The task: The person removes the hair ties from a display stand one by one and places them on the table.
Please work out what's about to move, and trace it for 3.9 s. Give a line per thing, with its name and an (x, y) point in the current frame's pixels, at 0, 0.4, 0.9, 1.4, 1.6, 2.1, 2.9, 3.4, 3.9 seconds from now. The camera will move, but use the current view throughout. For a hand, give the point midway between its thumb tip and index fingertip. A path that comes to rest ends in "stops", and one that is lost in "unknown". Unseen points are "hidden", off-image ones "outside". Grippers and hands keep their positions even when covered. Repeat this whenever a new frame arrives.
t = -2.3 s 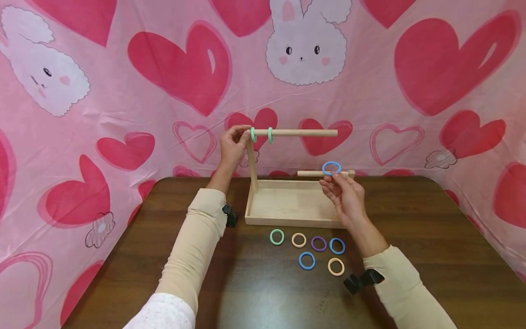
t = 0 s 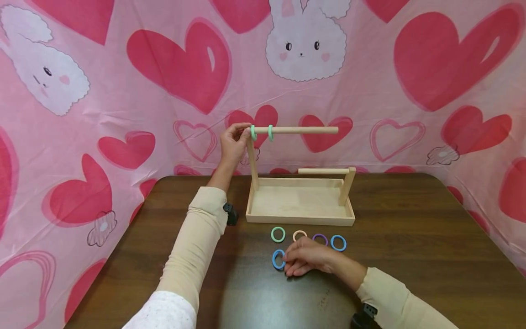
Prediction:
right hand: (283, 266) (282, 267) (282, 265) (286, 256) (286, 244) (284, 191) (284, 149) (275, 142) unknown

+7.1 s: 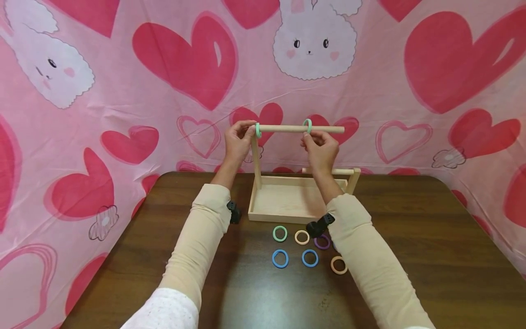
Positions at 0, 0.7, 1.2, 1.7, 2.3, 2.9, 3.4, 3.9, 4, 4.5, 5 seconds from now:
mint green hair tie: (307, 126) (318, 125) (328, 122) (337, 122) (344, 125) (349, 127) (352, 130) (352, 134) (352, 134) (352, 137) (349, 145)
right hand: (307, 130) (317, 128) (327, 126) (335, 127) (342, 129) (348, 131) (351, 133) (350, 136) (350, 137) (351, 141) (350, 150)

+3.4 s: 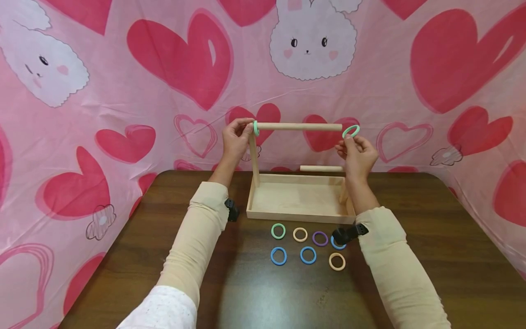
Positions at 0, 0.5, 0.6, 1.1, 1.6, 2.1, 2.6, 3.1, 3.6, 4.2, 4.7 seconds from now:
mint green hair tie: (351, 132) (351, 135) (351, 135) (350, 139) (347, 147) (343, 158) (343, 163) (336, 176) (326, 189) (313, 205) (303, 220)
right hand: (350, 134) (349, 138) (348, 138) (349, 143) (348, 152) (345, 163) (346, 169) (339, 181) (330, 195) (317, 212) (307, 227)

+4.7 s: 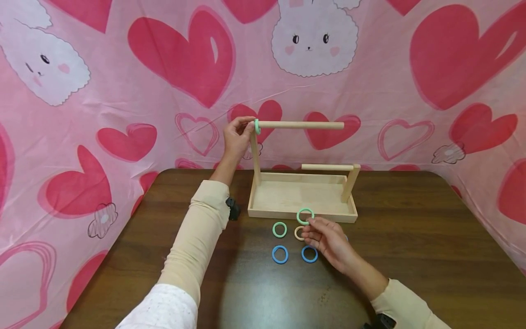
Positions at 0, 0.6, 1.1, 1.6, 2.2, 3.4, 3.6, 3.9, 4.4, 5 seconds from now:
mint green hair tie: (305, 217) (282, 252) (277, 277) stops
right hand: (309, 224) (290, 261) (282, 285) (281, 288) (286, 284) (281, 196) (277, 179) (270, 159) (262, 136) (257, 132)

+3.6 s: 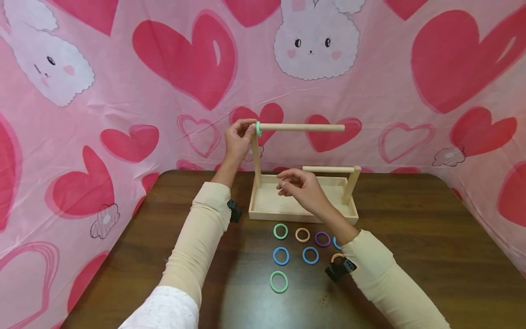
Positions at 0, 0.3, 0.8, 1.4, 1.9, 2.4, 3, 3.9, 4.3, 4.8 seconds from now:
mint green hair tie: (259, 129) (259, 129) (259, 129) (259, 129) (257, 128) (259, 128) (263, 128) (283, 127) (293, 126) (307, 126)
right hand: (279, 181) (272, 161) (263, 138) (259, 134) (255, 132) (257, 132) (263, 132) (282, 133) (291, 130) (305, 131)

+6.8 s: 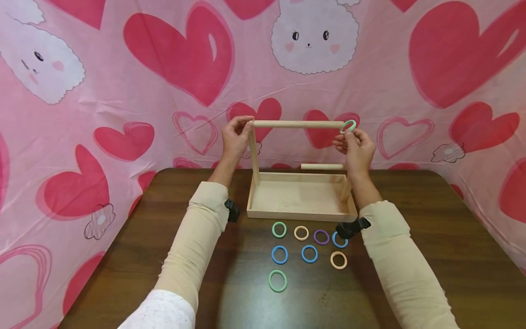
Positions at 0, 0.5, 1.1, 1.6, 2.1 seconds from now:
mint green hair tie: (348, 126) (350, 136) (337, 166) (317, 212) hidden
right hand: (348, 129) (352, 140) (342, 170) (324, 219) unknown

